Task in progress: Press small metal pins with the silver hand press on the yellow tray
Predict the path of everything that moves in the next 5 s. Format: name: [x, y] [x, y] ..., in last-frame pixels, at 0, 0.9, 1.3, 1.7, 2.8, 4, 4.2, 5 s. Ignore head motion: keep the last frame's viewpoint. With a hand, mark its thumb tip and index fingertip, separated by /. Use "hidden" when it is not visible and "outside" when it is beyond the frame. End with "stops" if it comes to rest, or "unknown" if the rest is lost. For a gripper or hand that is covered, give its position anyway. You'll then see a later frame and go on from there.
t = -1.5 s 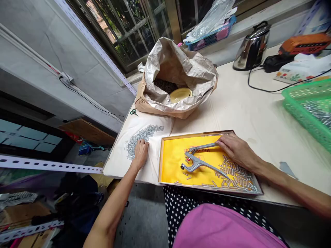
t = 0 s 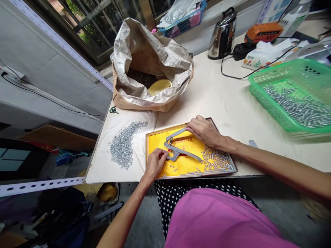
silver hand press: [176, 147] [175, 150] [175, 152] [174, 151] [172, 149] [200, 122] [206, 127] [205, 130]
yellow tray: [189, 151] [189, 151] [189, 151] [189, 151] [189, 151] [189, 151] [187, 150] [185, 145]
left hand: [167, 153]/[167, 156] [167, 154]/[166, 157] [166, 155]/[165, 159] [164, 155]/[164, 156] [174, 148]/[170, 134] [154, 153]/[146, 144] [146, 160]/[146, 158] [136, 145]/[136, 141]
right hand: [186, 128]/[189, 131] [184, 155]/[181, 130] [186, 159]/[181, 135] [186, 154]/[181, 137] [175, 145]/[169, 135] [221, 120]/[223, 127] [224, 130]/[222, 136] [223, 132]/[226, 139]

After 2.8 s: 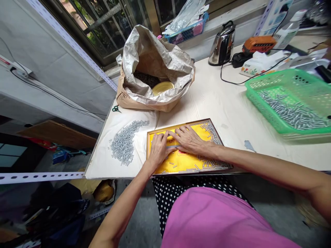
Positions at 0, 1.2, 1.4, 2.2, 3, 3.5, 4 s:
silver hand press: [172, 147] [199, 121] [205, 127] [204, 129] [226, 106] [243, 126] [249, 126]
yellow tray: [187, 149] [187, 149] [185, 149] [184, 141] hidden hidden [242, 78]
left hand: [174, 145]/[170, 133] [155, 148]/[148, 141] [146, 157]/[146, 155] [138, 140]/[138, 137] unknown
right hand: [175, 143]/[170, 133] [219, 120]/[221, 127] [222, 130]/[219, 136] [221, 131]/[223, 138] [246, 118]/[239, 122] [250, 131]/[243, 130] [283, 121]/[294, 103]

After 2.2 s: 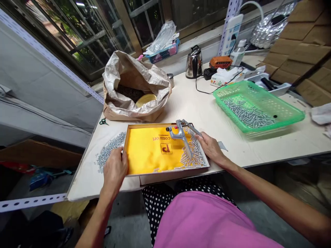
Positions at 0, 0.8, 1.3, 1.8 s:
silver hand press: [183, 134] [198, 113] [214, 129] [211, 129]
yellow tray: [165, 148] hidden hidden [200, 92]
right hand: [196, 135]/[200, 141] [214, 122]/[212, 126] [220, 133]/[215, 132] [235, 122]/[238, 108]

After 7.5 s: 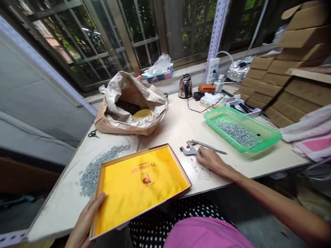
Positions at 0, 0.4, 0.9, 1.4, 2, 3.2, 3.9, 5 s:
silver hand press: [193, 149] [173, 157] [159, 178] [159, 175] [163, 172] [165, 169] [166, 171] [166, 175]
yellow tray: [142, 184] [164, 171] [168, 169] stops
left hand: [107, 196]/[107, 191] [128, 181]/[131, 182] [110, 165]/[113, 163] [114, 160]/[115, 163] [117, 158]/[117, 159] [159, 175]/[155, 178] [161, 178]/[160, 182] [163, 185]/[162, 189]
right hand: [199, 156]/[199, 156] [181, 162]/[183, 163] [166, 178]/[169, 181] [167, 176]/[169, 177] [172, 169]/[173, 172] [174, 169]/[175, 170] [171, 150]/[171, 152] [169, 152]/[169, 154]

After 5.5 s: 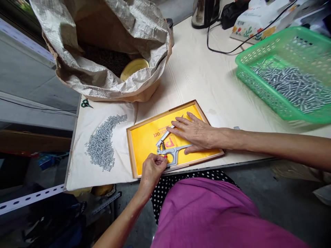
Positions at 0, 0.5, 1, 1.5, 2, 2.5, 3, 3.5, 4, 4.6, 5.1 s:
silver hand press: [171, 147] [171, 148] [172, 148] [177, 148] [174, 139] [163, 142] [172, 139] [164, 153] [159, 158] stops
left hand: [166, 160]/[165, 163] [167, 160]/[165, 163] [166, 160]/[165, 164] [177, 149]/[174, 130] [175, 141]/[172, 141] [137, 143]/[137, 137] [106, 142]/[109, 141] [110, 136]/[112, 138] [113, 143]/[113, 144] [109, 168]/[112, 166] [102, 169]/[103, 168]
right hand: [183, 152]/[168, 130] [182, 149]/[169, 131] [184, 152]/[172, 127] [182, 150]/[174, 135] [178, 138]/[180, 139] [175, 150]/[176, 144] [186, 145]/[192, 148] [175, 155]/[177, 158] [124, 144]/[131, 144] [105, 161]/[114, 164] [112, 157]/[113, 154]

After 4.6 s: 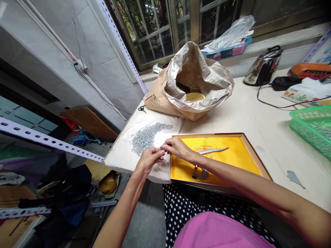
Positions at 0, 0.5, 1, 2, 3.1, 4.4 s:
left hand: [167, 151]/[163, 153] [157, 151]/[153, 152] [195, 164]/[190, 164] [204, 178]/[207, 180] [202, 169]/[193, 171] [201, 173]/[193, 176]
right hand: [162, 147]/[165, 153] [166, 146]/[165, 145] [211, 168]/[213, 169] unknown

